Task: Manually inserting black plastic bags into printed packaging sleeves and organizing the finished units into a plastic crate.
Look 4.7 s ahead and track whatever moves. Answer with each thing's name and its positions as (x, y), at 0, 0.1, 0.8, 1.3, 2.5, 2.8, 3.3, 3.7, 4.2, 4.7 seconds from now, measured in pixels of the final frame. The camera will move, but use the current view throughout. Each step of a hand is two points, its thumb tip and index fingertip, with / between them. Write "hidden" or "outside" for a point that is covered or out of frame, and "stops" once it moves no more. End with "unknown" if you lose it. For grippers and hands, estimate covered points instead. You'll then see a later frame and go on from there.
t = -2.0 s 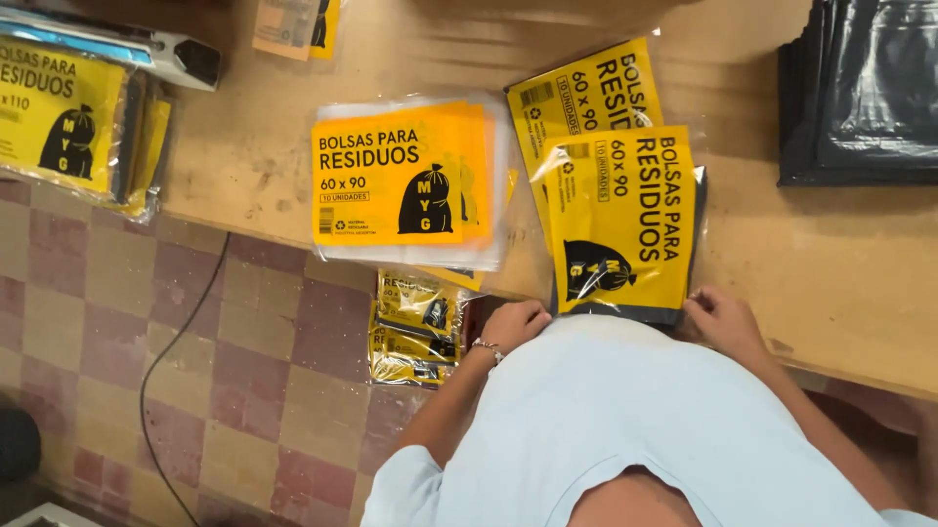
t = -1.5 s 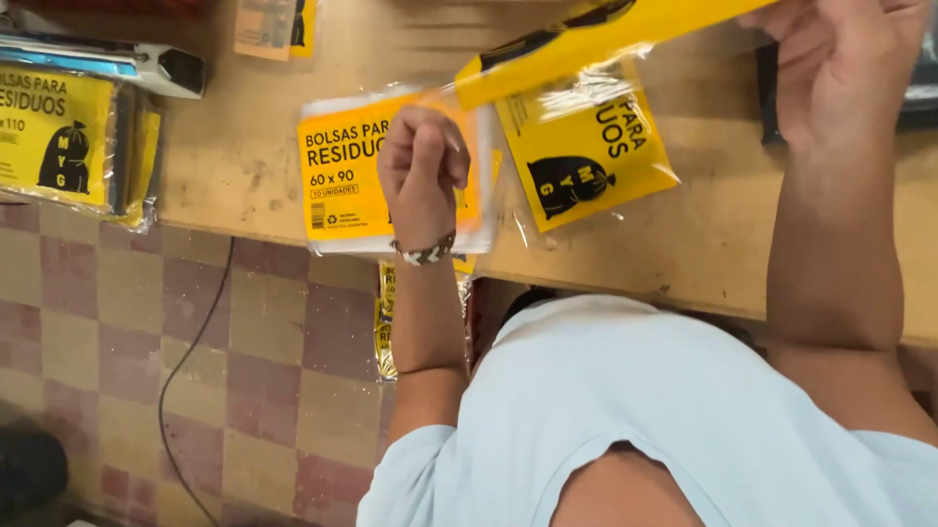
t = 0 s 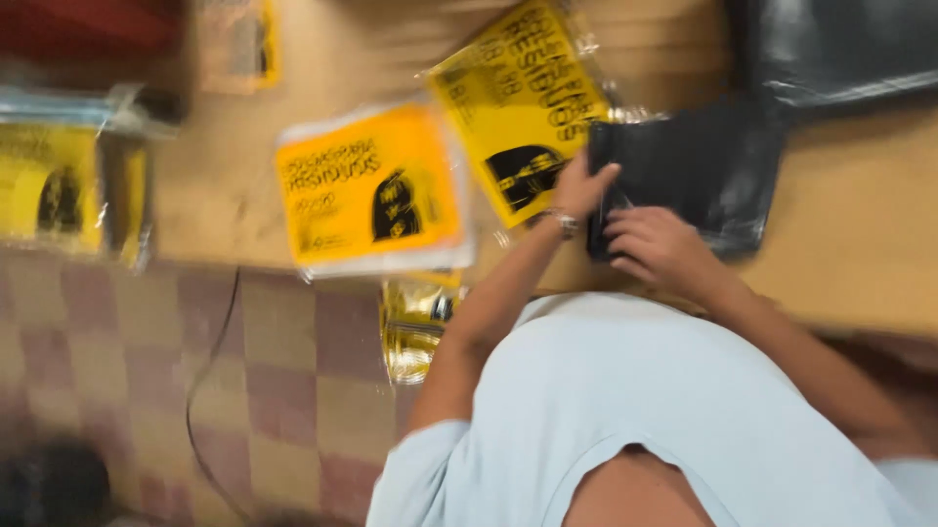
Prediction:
folded black trash bags: (686, 183) (658, 208) (592, 195) (512, 206) (444, 226) (457, 228) (367, 216) hidden hidden hidden
yellow printed packaging sleeve: (369, 187) (369, 187) (350, 193) (344, 190) (331, 171) (354, 172) (381, 192) (516, 82) (547, 121) (556, 139)
left hand: (624, 164)/(613, 150) (614, 173)/(606, 151) (348, 191)/(365, 190) (414, 190)/(393, 186) (380, 243)/(370, 257) (390, 267)/(381, 272) (286, 235)/(265, 248) (464, 205)/(460, 190) (497, 88)/(475, 63) (531, 61)/(505, 40)
right hand: (616, 248)/(624, 227) (616, 237)/(624, 184) (619, 166)/(609, 153) (543, 195)/(538, 170) (393, 138)/(412, 115) (431, 144)/(445, 147) (447, 118)/(455, 128) (636, 99)/(638, 112) (626, 139)/(639, 127) (640, 161)/(654, 165)

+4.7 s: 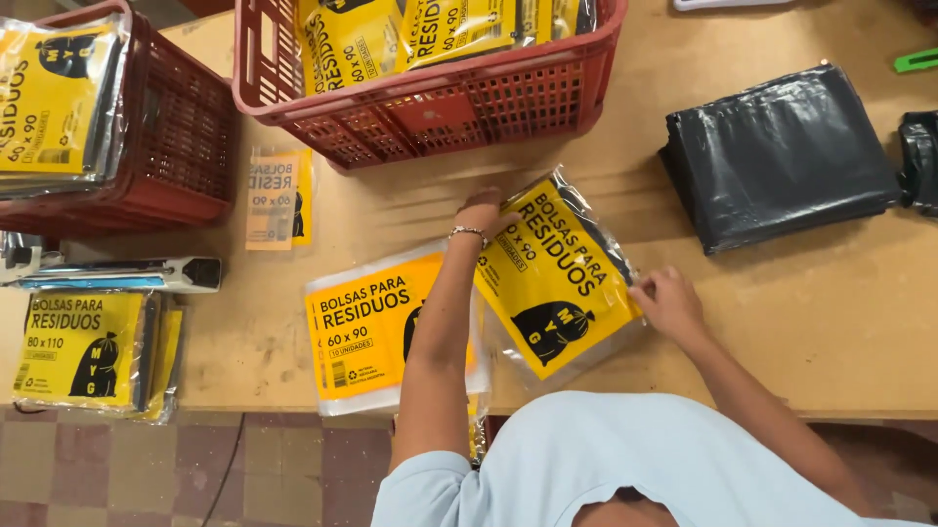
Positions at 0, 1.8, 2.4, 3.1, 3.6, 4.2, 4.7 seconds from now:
yellow printed packaging sleeve: (554, 275) (370, 14) hidden hidden hidden hidden hidden
folded black trash bags: hidden hidden (776, 155) (614, 341) (594, 339) (561, 297) (380, 364)
yellow printed packaging sleeve: (388, 328) (388, 328) (388, 328) (388, 328) (392, 328) (348, 328) (246, 357)
left hand: (524, 219)/(500, 204) (410, 146)/(415, 141) (492, 330)/(495, 333) (565, 321)/(554, 301) (442, 316)/(429, 321) (342, 340)/(354, 343) (291, 365)/(307, 362)

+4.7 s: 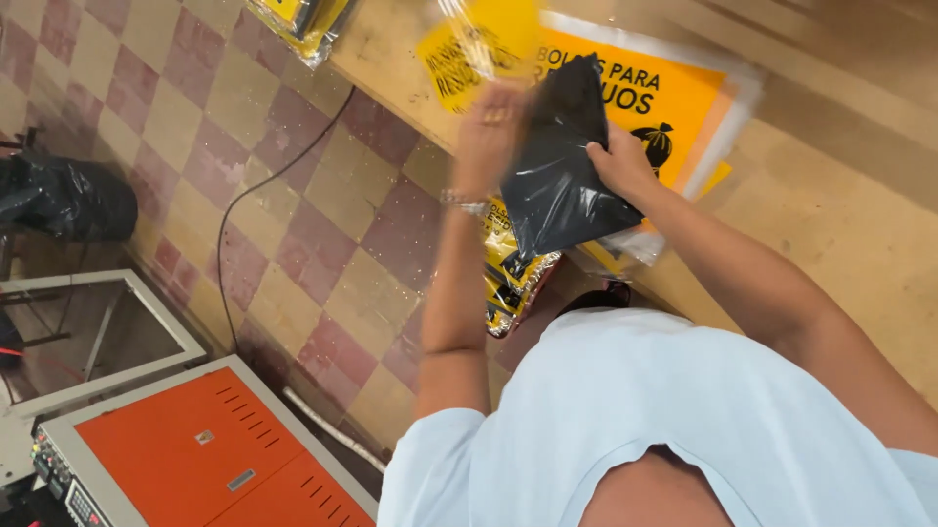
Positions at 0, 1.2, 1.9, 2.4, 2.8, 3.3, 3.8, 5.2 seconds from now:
folded black trash bags: (564, 164) outside (875, 340) (890, 340) (822, 307) (809, 293) (795, 297) hidden
yellow printed packaging sleeve: (481, 51) (849, 110) (840, 108) (831, 100) (851, 107) (831, 109) (826, 188) (868, 192)
left hand: (533, 98)/(537, 108) (792, 207)/(802, 198) (843, 201)/(838, 196) (810, 207)/(818, 189) (841, 216)/(838, 215) (807, 244)/(798, 235) (703, 282)/(694, 275) (880, 258)/(860, 247)
right hand: (593, 142)/(595, 131) outside (931, 356)/(926, 355) (931, 357)/(932, 350) (866, 319)/(866, 308) outside (908, 309)/(910, 312) (852, 356)/(864, 345)

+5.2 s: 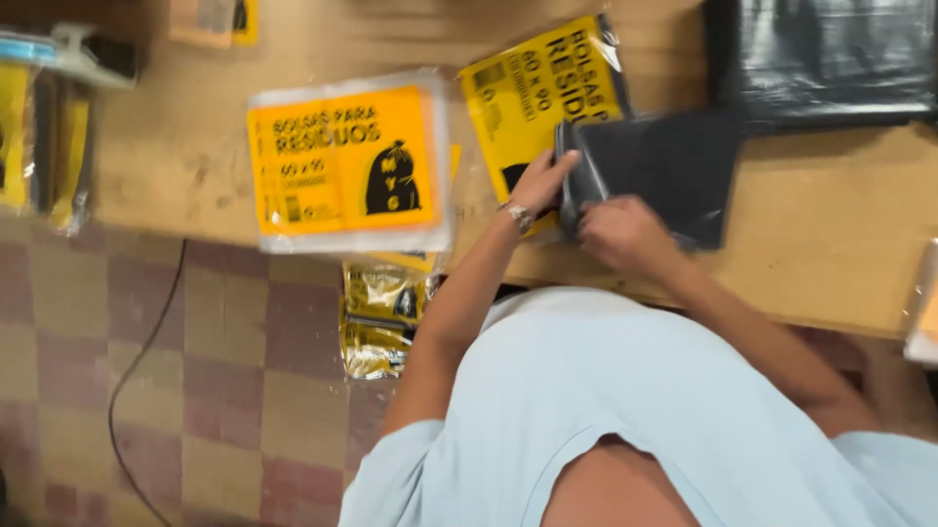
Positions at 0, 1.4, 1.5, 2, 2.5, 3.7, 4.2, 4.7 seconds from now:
folded black trash bags: (652, 179) (421, 181) (352, 197) (315, 251) (550, 177) (434, 215) (435, 217) (460, 278)
yellow printed packaging sleeve: (352, 161) (176, 208) (169, 202) (288, 136) (347, 126) (342, 111) (343, 118) (422, 201)
left hand: (571, 155)/(567, 154) (91, 210)/(112, 211) (84, 207)/(107, 205) (323, 159)/(327, 163) (408, 181)/(388, 175) (392, 174)/(388, 158) (354, 223)/(340, 229) (399, 292)/(387, 286)
right hand: (586, 234)/(590, 222) (445, 171)/(445, 155) (377, 186)/(378, 168) (338, 197)/(338, 195) (575, 166)/(581, 162) (433, 203)/(429, 182) (420, 116)/(430, 114) (496, 218)/(501, 221)

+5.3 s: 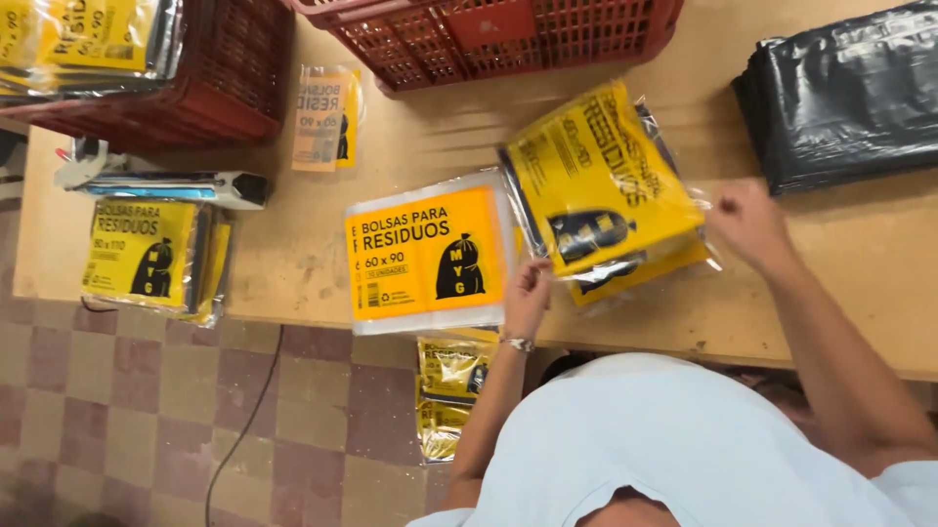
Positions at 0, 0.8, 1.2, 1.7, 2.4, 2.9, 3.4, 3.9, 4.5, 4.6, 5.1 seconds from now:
yellow printed packaging sleeve: (601, 179) (620, 204) (636, 192) (661, 288) (482, 198) outside outside hidden hidden hidden hidden
folded black trash bags: hidden hidden hidden hidden hidden hidden (882, 77) (869, 80) (634, 263) (633, 255) (651, 239)
left hand: (544, 283)/(550, 265) (576, 293)/(572, 276) (596, 274)/(587, 262) (567, 272)/(573, 242) (473, 186)/(472, 176) outside (381, 91)/(379, 84) (551, 238)/(568, 241) (555, 224)/(548, 223) (509, 235)/(484, 231) (418, 240)/(427, 244)
right hand: (710, 210)/(714, 215) (693, 244)/(707, 243) (664, 164)/(680, 158) (618, 241)/(613, 235) (626, 233)/(612, 247) (679, 209)/(658, 214) (798, 176)/(808, 135) (774, 157)/(781, 149) (660, 236)/(667, 228) (661, 234)/(681, 233) (669, 212)/(667, 190)

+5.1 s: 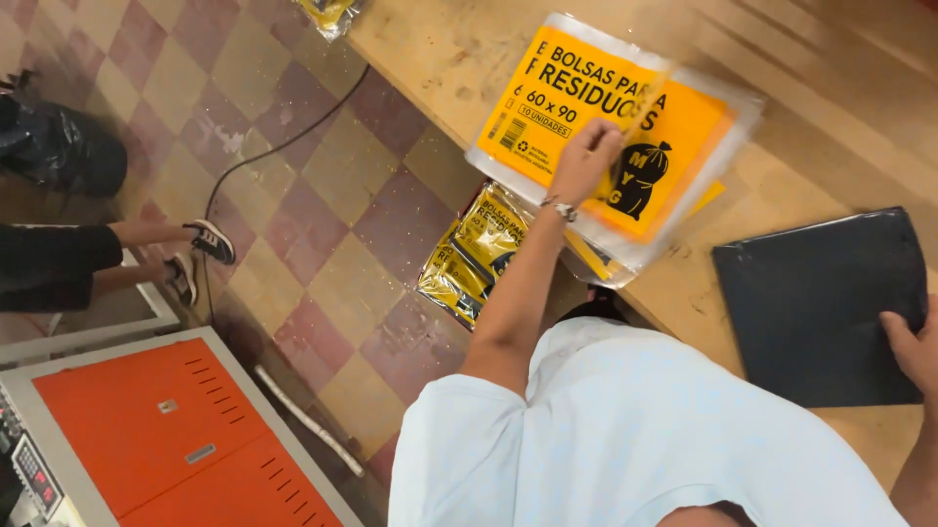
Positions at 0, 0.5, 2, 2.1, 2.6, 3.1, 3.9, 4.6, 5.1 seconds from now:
folded black trash bags: (824, 310) (847, 301) (847, 301) (826, 301) (806, 309) (859, 343) (803, 317) (749, 290) hidden
yellow printed packaging sleeve: (616, 129) (621, 133) (675, 119) (686, 109) (710, 112) (773, 137) (790, 134) (802, 140) (833, 285)
left hand: (625, 135)/(628, 146) (558, 159)/(559, 134) (577, 100)/(573, 87) (606, 102)/(598, 66) (759, 201)/(744, 195) (808, 228)/(797, 233) (838, 239)/(833, 214) (688, 240)/(681, 232) (725, 329)/(721, 295)
right hand: (879, 305)/(899, 282) (634, 182)/(648, 182) (767, 220)/(784, 207) (851, 265)/(898, 244) (886, 365)/(898, 360) outside/(929, 416) (874, 378)/(870, 369) (874, 259)/(877, 261) (918, 366)/(901, 377)

